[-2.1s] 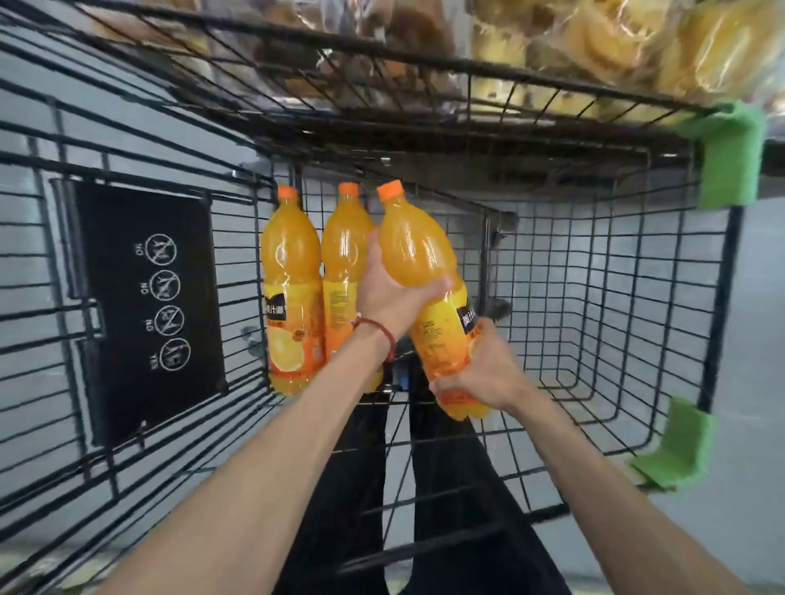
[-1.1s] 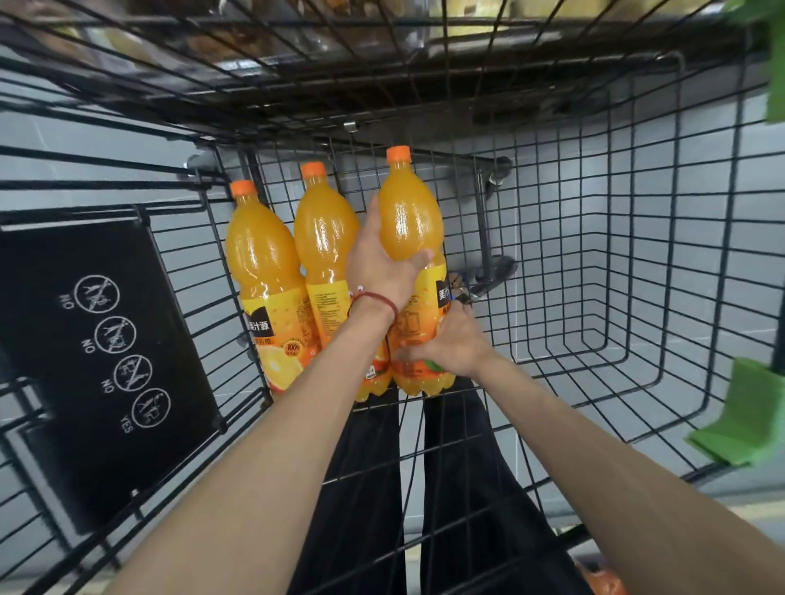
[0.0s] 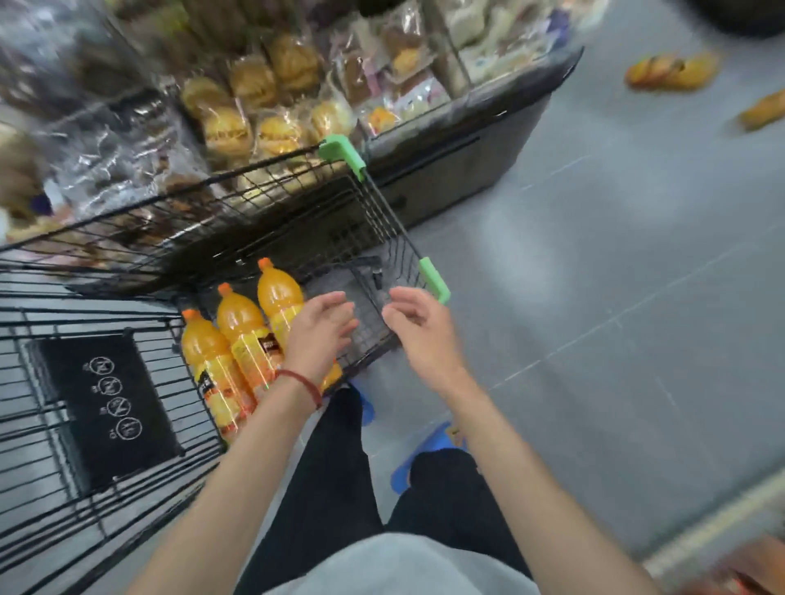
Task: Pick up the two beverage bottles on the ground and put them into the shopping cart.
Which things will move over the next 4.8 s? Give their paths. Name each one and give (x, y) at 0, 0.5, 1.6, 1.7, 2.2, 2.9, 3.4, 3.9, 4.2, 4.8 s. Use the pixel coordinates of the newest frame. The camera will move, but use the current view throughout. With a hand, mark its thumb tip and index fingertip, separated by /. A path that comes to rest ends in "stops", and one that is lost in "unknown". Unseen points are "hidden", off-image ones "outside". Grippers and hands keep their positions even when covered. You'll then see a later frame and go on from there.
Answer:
left hand: (351, 310)/(346, 300) (609, 265)/(612, 251) outside outside outside outside outside outside outside outside
right hand: (384, 315)/(387, 299) (680, 306)/(673, 291) outside outside outside outside outside outside outside outside

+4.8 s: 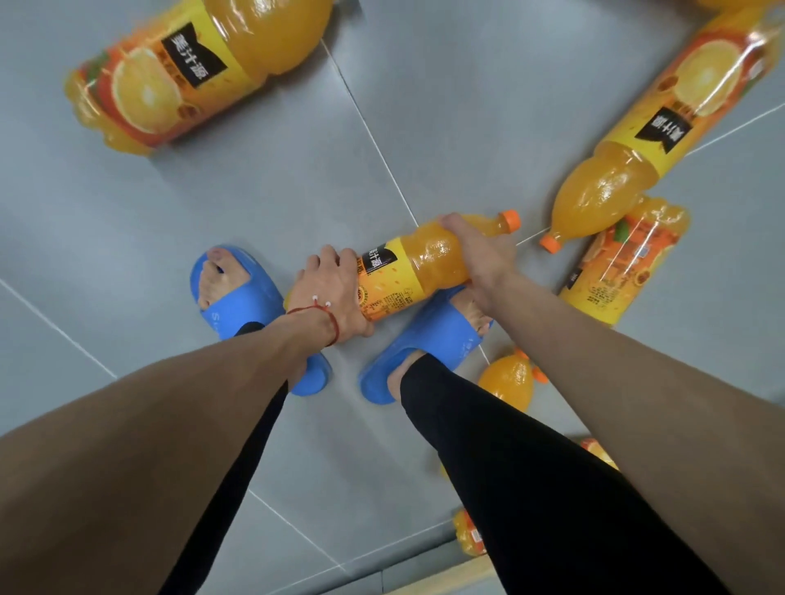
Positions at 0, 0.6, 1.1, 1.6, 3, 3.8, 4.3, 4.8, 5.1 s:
orange juice bottle: (402, 270) (248, 345) hidden hidden hidden hidden hidden hidden hidden
left hand: (376, 328)/(350, 265) (155, 563)/(68, 365) unknown
right hand: (436, 217)/(461, 232) (206, 229)/(386, 224) unknown

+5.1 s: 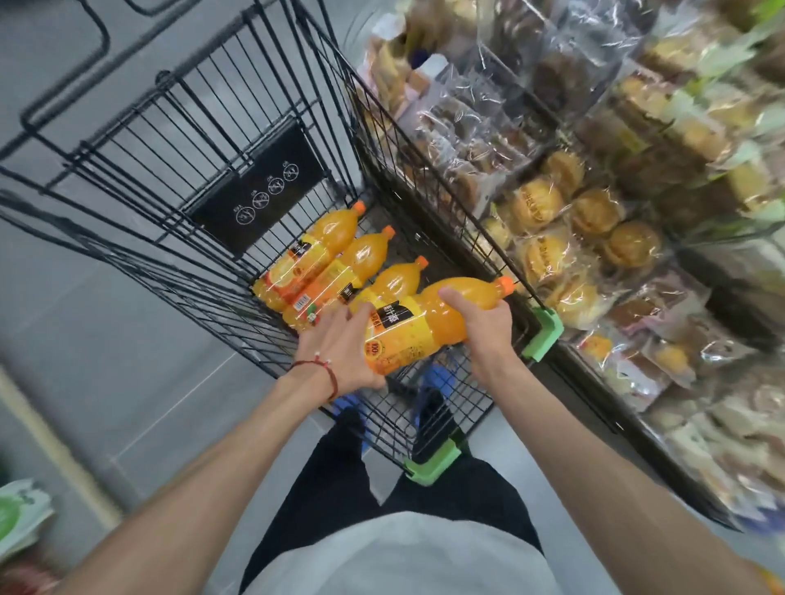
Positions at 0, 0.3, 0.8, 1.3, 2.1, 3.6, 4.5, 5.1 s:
orange juice bottle: (411, 326) (421, 326) (411, 334) (408, 333) (400, 328) (435, 471) hidden hidden
left hand: (390, 387)/(370, 304) (411, 385)/(380, 315) (401, 380)/(378, 333) (400, 377)/(378, 340) (397, 367)/(373, 338) (475, 547)/(477, 528) outside outside
right hand: (438, 289)/(472, 294) (438, 297)/(470, 297) (423, 314)/(452, 304) (415, 312)/(447, 300) (416, 313)/(433, 294) outside outside outside

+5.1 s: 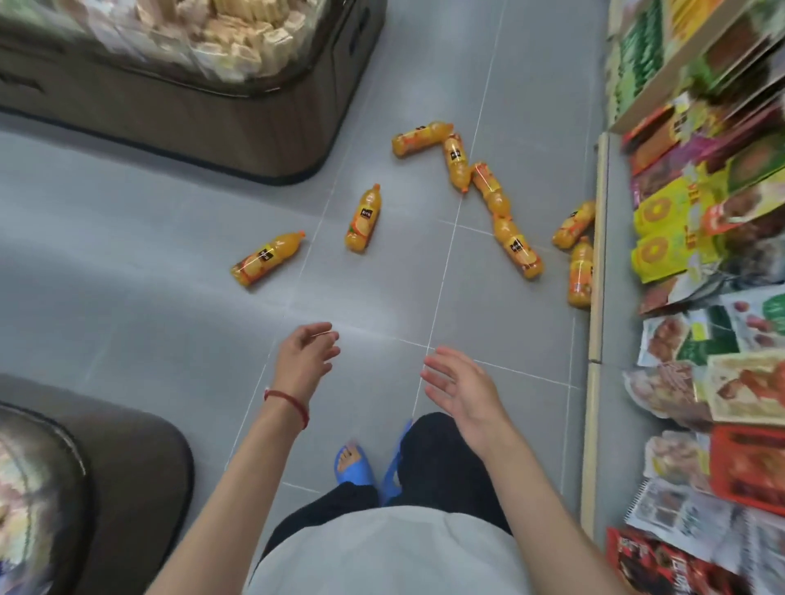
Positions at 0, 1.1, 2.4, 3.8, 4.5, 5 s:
orange juice bottle: (363, 218) (363, 218) (367, 220) (381, 186) (411, 172) (444, 242)
left hand: (332, 336)/(334, 327) (346, 94)/(345, 95) (372, 216)/(352, 218) (392, 180)/(362, 179) (457, 145)/(414, 166) (503, 204)/(468, 246)
right hand: (438, 359)/(434, 352) (399, 79)/(397, 77) (370, 191)/(379, 193) (366, 136)/(380, 138) (396, 113)/(379, 114) (438, 202)/(403, 203)

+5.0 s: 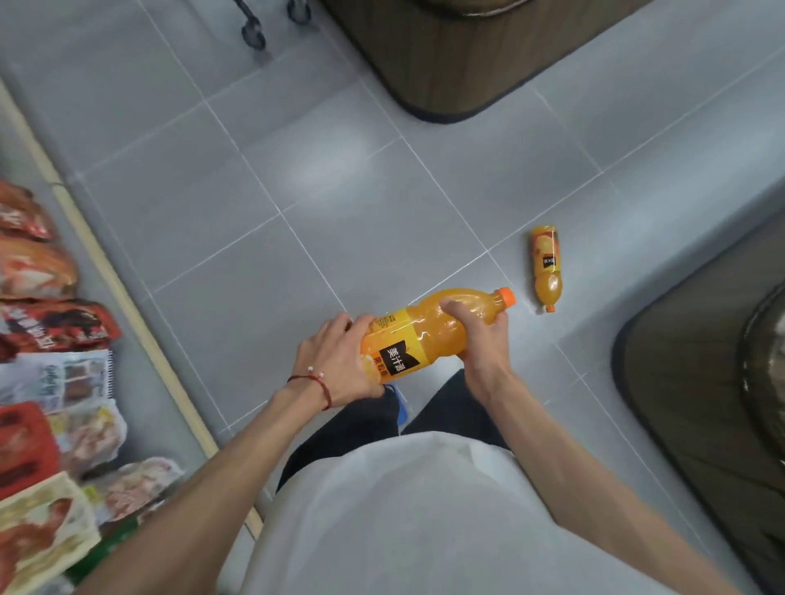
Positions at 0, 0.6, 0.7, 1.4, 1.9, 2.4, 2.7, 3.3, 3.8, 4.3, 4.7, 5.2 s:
orange juice bottle: (411, 337) (308, 181) (294, 150) outside outside outside outside outside outside outside outside outside
left hand: (388, 393)/(376, 320) (301, 228)/(273, 178) (288, 195)/(260, 149) outside outside outside outside outside outside outside outside outside
right hand: (438, 302)/(473, 297) (316, 130)/(358, 131) (300, 97)/(341, 98) outside outside outside outside outside outside outside outside outside

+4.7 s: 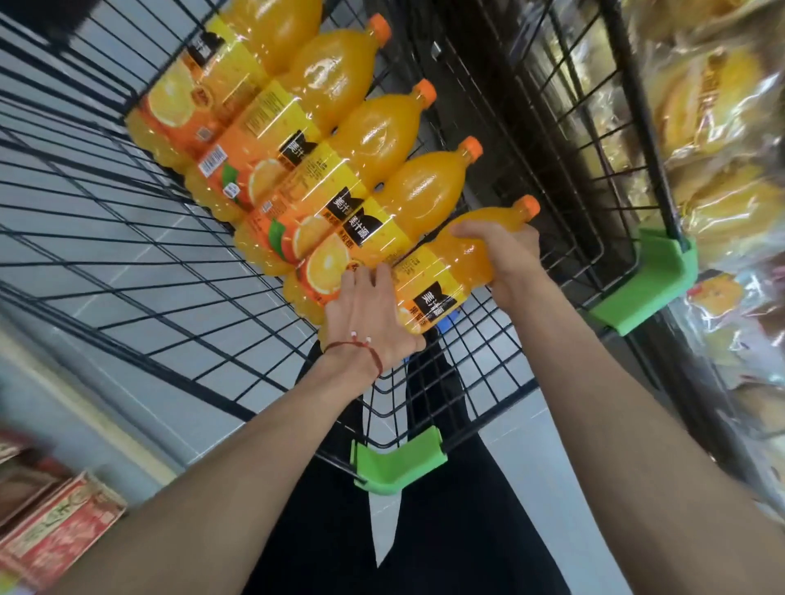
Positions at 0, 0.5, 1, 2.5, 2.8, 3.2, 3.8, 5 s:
left hand: (426, 341)/(381, 275) (413, 333)/(387, 286) (386, 324)/(385, 293) outside outside outside outside outside
right hand: (449, 229)/(500, 225) (441, 232)/(503, 226) (456, 269)/(492, 257) outside outside outside outside outside

